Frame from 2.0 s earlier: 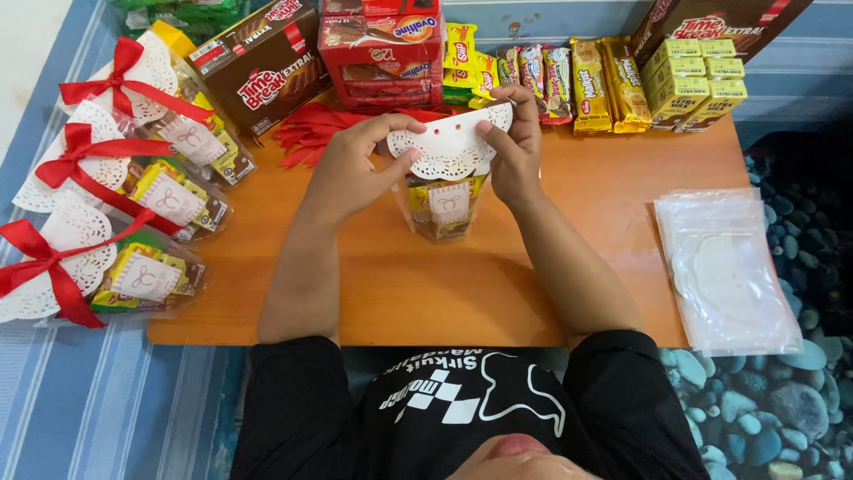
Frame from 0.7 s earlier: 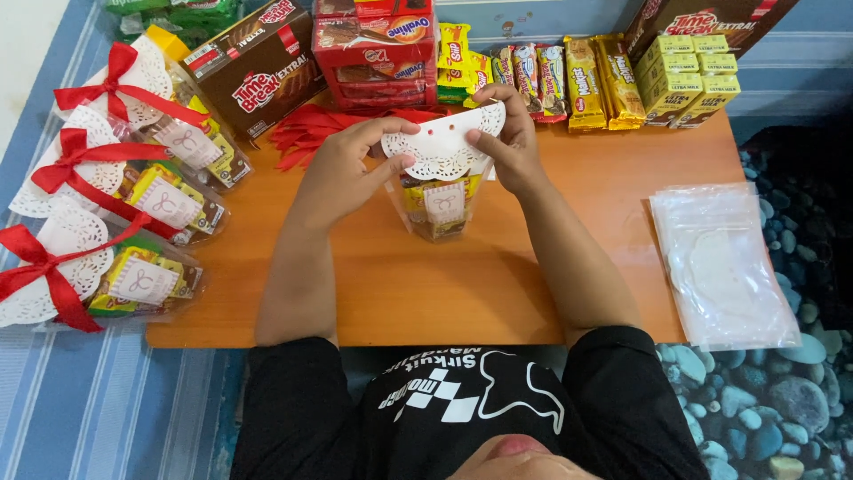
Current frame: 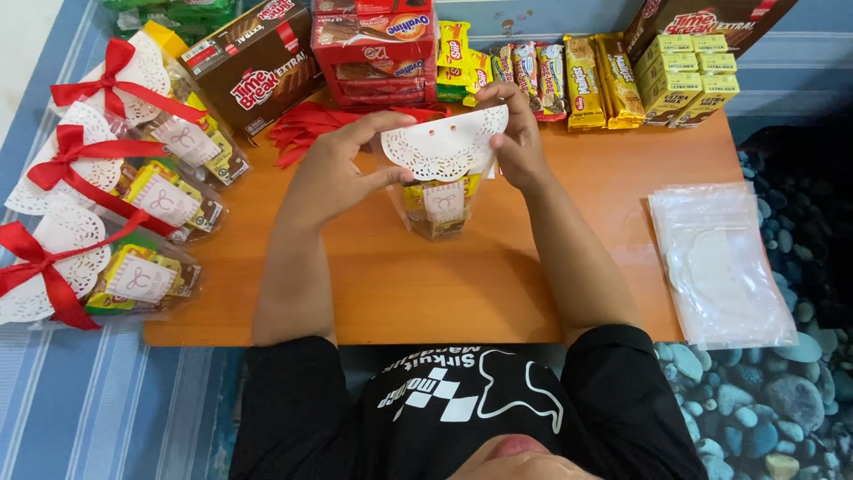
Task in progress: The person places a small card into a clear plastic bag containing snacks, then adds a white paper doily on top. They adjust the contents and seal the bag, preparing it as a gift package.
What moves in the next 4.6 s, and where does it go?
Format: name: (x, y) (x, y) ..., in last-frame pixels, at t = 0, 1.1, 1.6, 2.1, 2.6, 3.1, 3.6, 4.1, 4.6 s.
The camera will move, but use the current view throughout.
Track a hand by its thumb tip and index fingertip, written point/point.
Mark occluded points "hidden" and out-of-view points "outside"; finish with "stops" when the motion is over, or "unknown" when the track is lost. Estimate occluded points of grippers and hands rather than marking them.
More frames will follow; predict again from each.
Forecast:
folded white paper doily: (444, 144) (442, 144) (442, 144) (440, 143) (446, 145) (441, 127) (440, 106) (440, 106) (461, 113)
left hand: (412, 178)/(410, 123) (174, 129)/(163, 114) (201, 122)/(194, 115) (398, 155)/(392, 115) (422, 178)/(430, 137) (427, 162)/(413, 153) (386, 117)/(387, 115) (368, 99)/(377, 92) (404, 144)/(408, 105)
right hand: (495, 137)/(485, 98) (482, 180)/(483, 157) (550, 127)/(546, 132) (493, 147)/(489, 108) (493, 144)/(481, 107) (512, 108)/(488, 100) (488, 121)/(482, 99) (491, 112)/(490, 115) (447, 136)/(437, 140)

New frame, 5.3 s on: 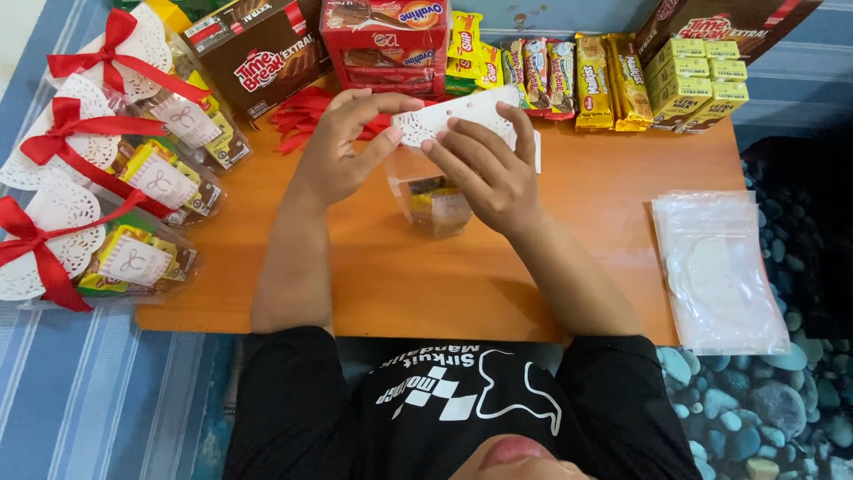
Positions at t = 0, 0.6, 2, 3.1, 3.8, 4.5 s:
folded white paper doily: (457, 124) (451, 137) stops
left hand: (400, 128)/(419, 108) (411, 144)/(413, 111) (413, 141)/(419, 119) (418, 139)/(425, 116) stops
right hand: (441, 146)/(427, 141) (435, 208)/(444, 176) (479, 122)/(484, 98) (488, 120)/(493, 99) stops

